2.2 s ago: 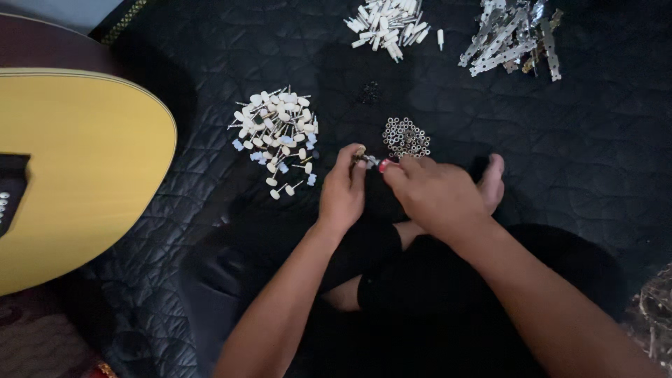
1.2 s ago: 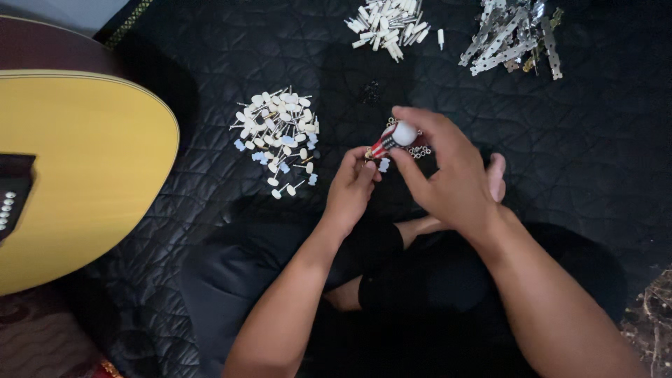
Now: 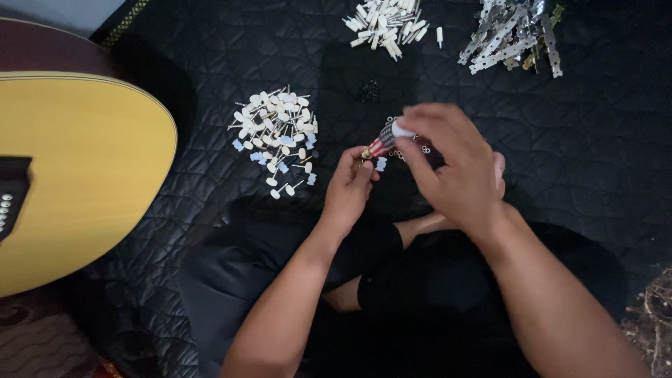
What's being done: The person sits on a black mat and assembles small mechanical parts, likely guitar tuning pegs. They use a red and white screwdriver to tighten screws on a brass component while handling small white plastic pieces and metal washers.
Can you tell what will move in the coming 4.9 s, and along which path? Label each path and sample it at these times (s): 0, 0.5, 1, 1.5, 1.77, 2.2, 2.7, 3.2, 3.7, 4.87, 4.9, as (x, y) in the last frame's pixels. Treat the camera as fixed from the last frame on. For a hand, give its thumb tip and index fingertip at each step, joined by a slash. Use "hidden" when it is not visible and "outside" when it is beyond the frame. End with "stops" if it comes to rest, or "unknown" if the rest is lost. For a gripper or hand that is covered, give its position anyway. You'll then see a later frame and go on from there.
right hand: (400, 138)/(399, 119) (397, 142)/(398, 120) (398, 137)/(400, 113) (399, 135)/(417, 112) (401, 135)/(405, 119) (400, 136)/(404, 115) (408, 131)/(407, 110) (404, 131)/(410, 107) (400, 134)/(410, 111) (399, 145)/(407, 123) (396, 147)/(410, 122)

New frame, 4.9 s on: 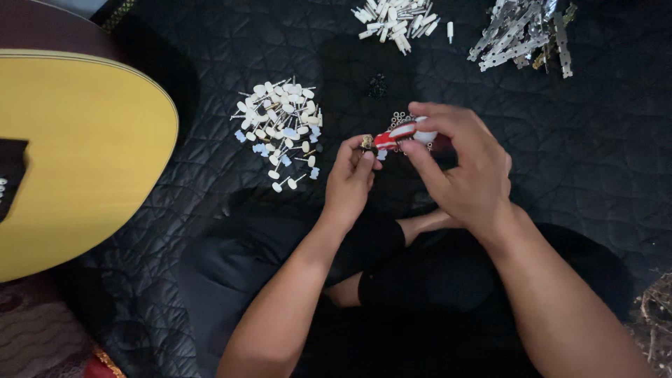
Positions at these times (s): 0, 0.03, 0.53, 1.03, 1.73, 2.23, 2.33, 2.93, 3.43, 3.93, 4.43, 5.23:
red and white flag-pattern screwdriver: (402, 133) (403, 135) (399, 129) (401, 133) (399, 131) (401, 132) (400, 128) (410, 140) (429, 129) (439, 120) (437, 117) (467, 134)
brass tuner mounting plate: (366, 144) (367, 144) (368, 145) (369, 146) (369, 147) (371, 148) (369, 148) (370, 149) (368, 148) (328, 135) (337, 143) (344, 151)
tuning key with pale blue knob: (381, 154) (381, 154) (382, 154) (384, 155) (384, 157) (385, 157) (385, 156) (383, 159) (382, 156) (347, 135) (351, 131) (357, 135)
left hand: (370, 153)/(372, 141) (370, 153)/(372, 141) (371, 154)/(373, 141) (372, 154)/(374, 142) (372, 156)/(374, 143) (374, 155)/(376, 144) (373, 156)/(376, 145) (372, 154)/(376, 147) (371, 155)/(373, 148) (335, 141)/(332, 132) (352, 143)/(344, 131) (369, 147)/(354, 132)
right hand: (412, 142)/(421, 119) (408, 144)/(425, 119) (415, 136)/(421, 106) (409, 142)/(418, 117) (413, 140)/(418, 115) (418, 137)/(411, 112) (411, 140)/(410, 110) (412, 151)/(407, 117) (425, 133)/(431, 114) (430, 119)/(452, 97) (441, 101)/(457, 92) (461, 109)/(470, 93)

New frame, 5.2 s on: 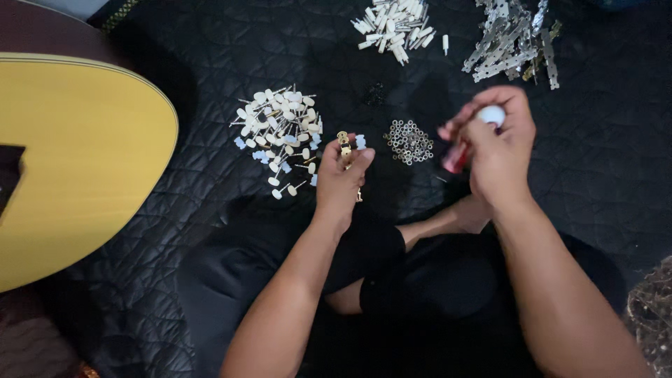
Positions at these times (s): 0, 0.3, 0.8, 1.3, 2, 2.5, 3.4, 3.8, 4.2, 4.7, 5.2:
red and white flag-pattern screwdriver: (469, 141) (410, 167) (415, 118) (405, 121) (404, 148) (443, 93) (385, 115) (371, 122) (379, 135) (488, 101) (502, 99)
brass tuner mounting plate: (346, 158) (361, 162) (335, 153) (325, 151) (322, 150) (325, 148) (349, 149) (367, 162) (364, 156) (431, 62) (540, 38)
tuning key with pale blue knob: (360, 142) (377, 150) (348, 140) (338, 137) (332, 136) (338, 136) (365, 117) (334, 134) hidden hidden hidden
white plastic tuner post: (358, 157) (358, 157) (358, 157) (358, 157) (357, 153) (423, 91) hidden hidden hidden hidden hidden
left hand: (372, 153)/(356, 139) (384, 159)/(370, 144) (355, 148)/(347, 139) (342, 146)/(337, 138) (334, 145)/(330, 137) (338, 144)/(336, 137) (350, 151)/(356, 142) (369, 166)/(376, 159) (368, 158)/(375, 154) (355, 146)/(359, 145) (362, 149)/(365, 148)
right hand: (463, 117)/(472, 102) (389, 165)/(385, 156) (399, 118)/(399, 114) (392, 122)/(392, 115) (365, 150)/(366, 150) (429, 102)/(429, 97) (367, 124)/(367, 116) (350, 134)/(347, 119) (359, 146)/(363, 140) (464, 61)/(467, 49) (531, 52)/(539, 54)

